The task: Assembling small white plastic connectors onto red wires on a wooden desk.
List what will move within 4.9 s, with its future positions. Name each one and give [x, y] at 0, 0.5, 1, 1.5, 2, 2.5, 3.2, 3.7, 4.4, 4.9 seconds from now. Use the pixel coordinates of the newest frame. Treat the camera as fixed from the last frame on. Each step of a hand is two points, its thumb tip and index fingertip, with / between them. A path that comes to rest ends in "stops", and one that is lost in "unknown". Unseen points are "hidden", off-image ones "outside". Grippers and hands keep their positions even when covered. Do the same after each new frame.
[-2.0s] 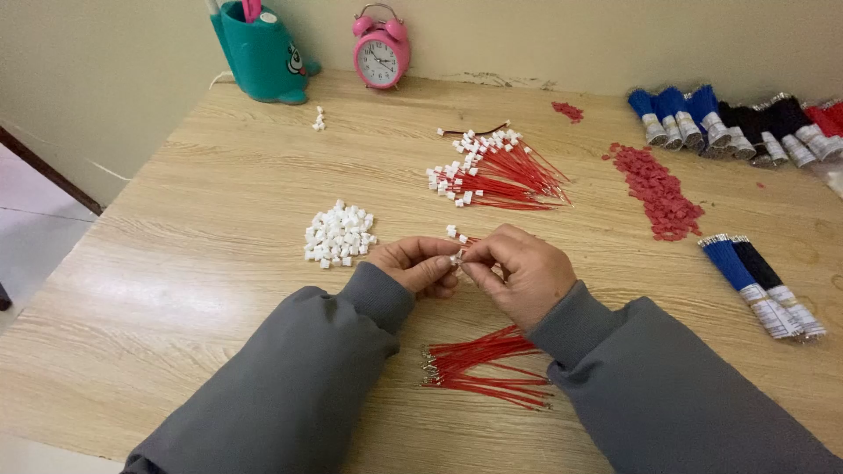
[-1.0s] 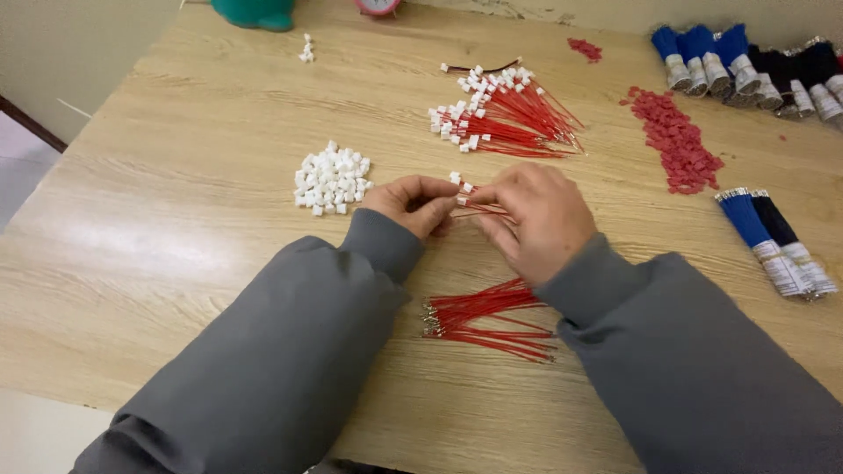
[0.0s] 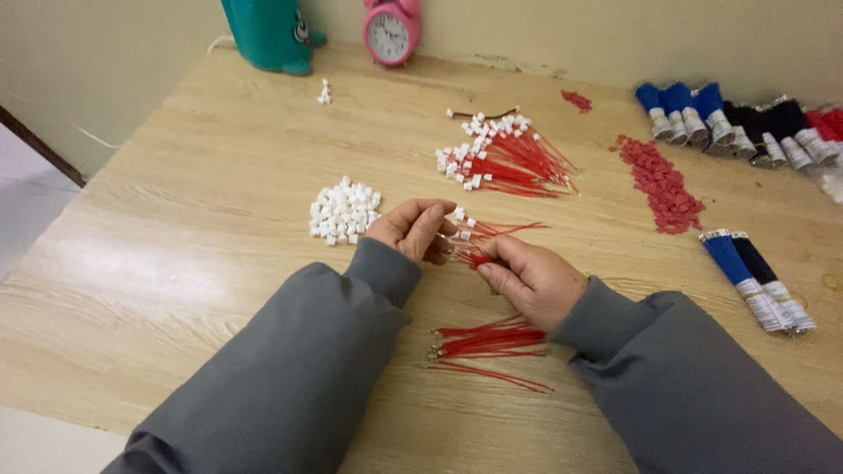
bunch of red wires: [479, 259] [488, 254] [501, 224] [503, 230] [512, 223] [513, 221] [510, 221] [510, 226] [564, 177] [507, 211]
small white connector: hidden hidden hidden hidden [514, 208] [508, 211] [506, 212] [507, 216] [482, 207] [498, 205]
left hand: [438, 208]/[447, 207] [402, 185]/[405, 169] [359, 243]/[359, 229] [411, 238]/[404, 228] [472, 235]/[474, 223] [474, 231]/[475, 224] [474, 237]/[473, 217] [475, 241]/[472, 219] [461, 231]/[468, 207] [373, 235]/[375, 219]
right hand: [482, 268]/[478, 269] [489, 258]/[490, 263] [502, 236]/[501, 228] [497, 240]/[495, 237] [497, 231]/[497, 232] [495, 231]/[497, 230] [495, 232]/[495, 233] [491, 235]/[499, 238] [563, 172]/[558, 183] [508, 217]/[503, 223]

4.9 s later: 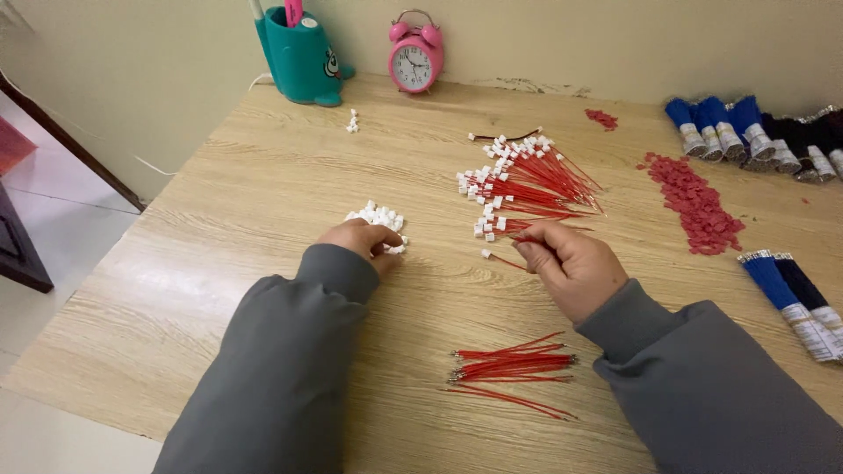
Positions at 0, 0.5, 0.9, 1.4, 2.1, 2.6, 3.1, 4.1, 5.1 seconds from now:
left hand: [394, 259]/[396, 243] [399, 245]/[402, 230] [418, 240]/[414, 236] [492, 256]/[489, 246] [490, 251]/[488, 245] [480, 248]/[483, 240] [476, 244]/[480, 247] [368, 273]/[366, 255] [446, 257]/[443, 256]
right hand: [525, 243]/[521, 249] [522, 247]/[516, 251] [517, 252]/[511, 251] [510, 255]/[509, 259] [505, 255]/[507, 258] [500, 260]/[504, 255] [501, 262]/[503, 256] [529, 225]/[522, 225] [507, 245]/[506, 253]

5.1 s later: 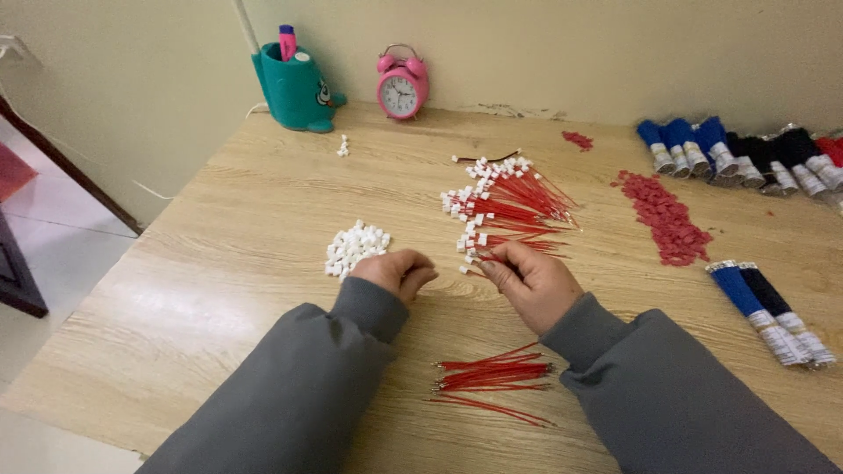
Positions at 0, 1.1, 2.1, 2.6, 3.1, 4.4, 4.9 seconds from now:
bunch of red wires: [489, 257] [500, 250] [503, 254] [503, 258] [501, 260] [498, 241] [490, 252]
small white connector: hidden [476, 259] [469, 255] [467, 261] [470, 264] [453, 277] [453, 277]
left hand: [431, 272]/[428, 271] [474, 263]/[472, 261] [460, 264]/[466, 247] [464, 263]/[471, 249] [467, 266]/[471, 252] [380, 270]/[390, 268] [416, 288]/[412, 281]
right hand: [485, 258]/[485, 266] [485, 253]/[488, 249] [490, 257]/[487, 264] [491, 266]/[492, 267] [488, 267]/[491, 269] [497, 250]/[493, 250] [487, 255]/[485, 255]

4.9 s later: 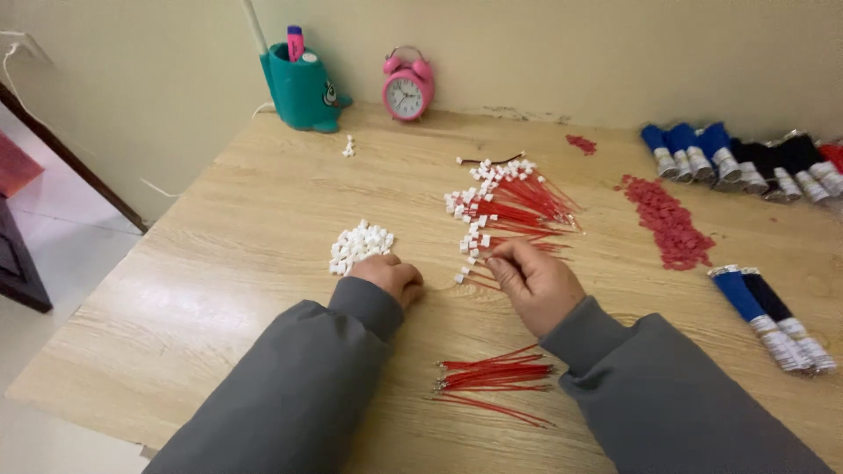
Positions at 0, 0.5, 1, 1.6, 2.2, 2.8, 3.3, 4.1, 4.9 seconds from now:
left hand: [420, 289]/[416, 282] [472, 267]/[470, 262] [468, 265]/[471, 265] [462, 266]/[472, 257] [464, 268]/[472, 260] [467, 270]/[471, 262] [367, 287]/[368, 270] [415, 287]/[414, 278] [472, 267]/[475, 265]
right hand: [492, 257]/[489, 257] [488, 270]/[485, 266] [485, 267]/[485, 267] [487, 271]/[486, 273] [488, 271]/[491, 275] [481, 271]/[480, 268] [501, 251]/[495, 253] [492, 263]/[490, 264] [489, 262]/[484, 269]

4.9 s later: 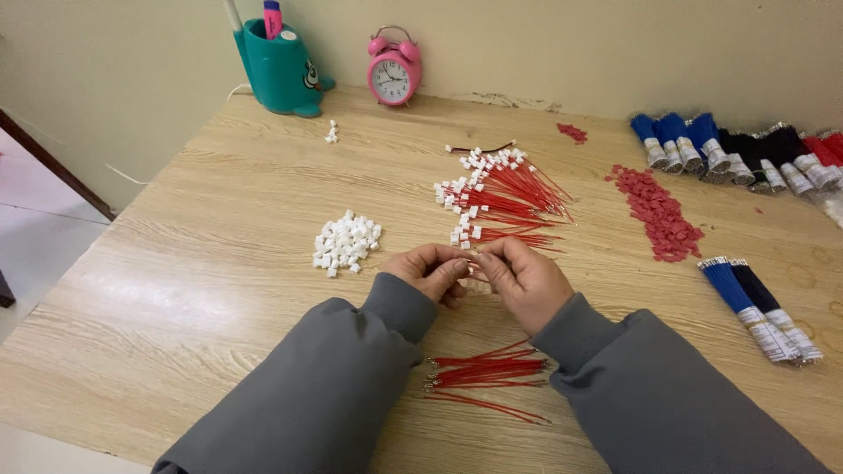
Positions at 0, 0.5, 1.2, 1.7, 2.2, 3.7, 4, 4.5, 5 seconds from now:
left hand: [464, 262]/[467, 259] [463, 261]/[467, 257] [458, 259]/[465, 240] [464, 267]/[464, 247] [463, 269]/[465, 250] [353, 248]/[356, 225] [355, 280]/[357, 261] [381, 286]/[383, 274] [411, 274]/[407, 268]
right hand: [482, 257]/[478, 264] [475, 261]/[475, 265] [485, 257]/[484, 263] [481, 269]/[482, 268] [484, 269]/[487, 270] [500, 243]/[494, 241] [501, 246]/[496, 235] [497, 250]/[494, 251] [484, 262]/[481, 264]

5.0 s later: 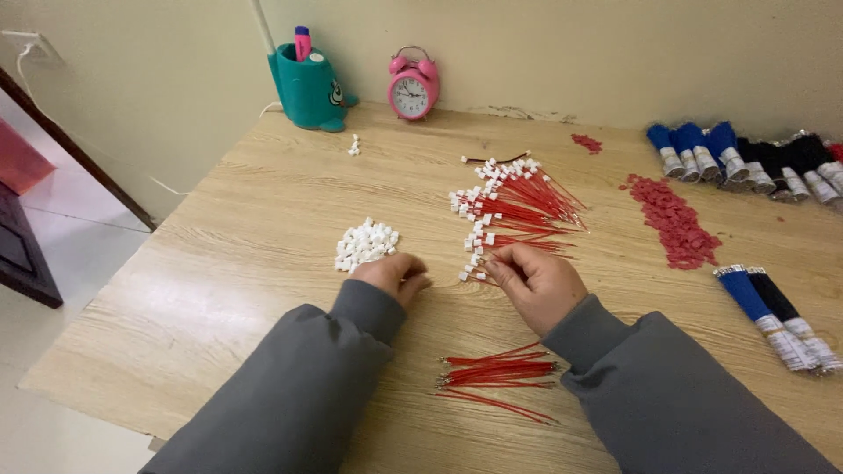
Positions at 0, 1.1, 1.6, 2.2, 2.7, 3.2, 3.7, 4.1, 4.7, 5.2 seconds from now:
small white connector: hidden hidden [351, 272] [351, 272] [351, 272] [351, 272] [351, 272] [347, 274] [407, 265] [471, 256]
left hand: [424, 277]/[421, 272] [467, 265]/[473, 257] [463, 263]/[470, 254] [464, 258]/[469, 253] [466, 259]/[468, 255] [469, 262]/[470, 257] [471, 266]/[474, 258] [342, 285]/[339, 271] [396, 278]/[386, 278] [465, 253]/[474, 249]
right hand: [492, 265]/[490, 267] [486, 264]/[487, 262] [487, 266]/[486, 269] [487, 269]/[489, 269] [486, 270]/[489, 270] [484, 271]/[489, 270] [486, 270]/[486, 267] [503, 249]/[497, 244] [503, 254]/[501, 250] [491, 260]/[488, 252]

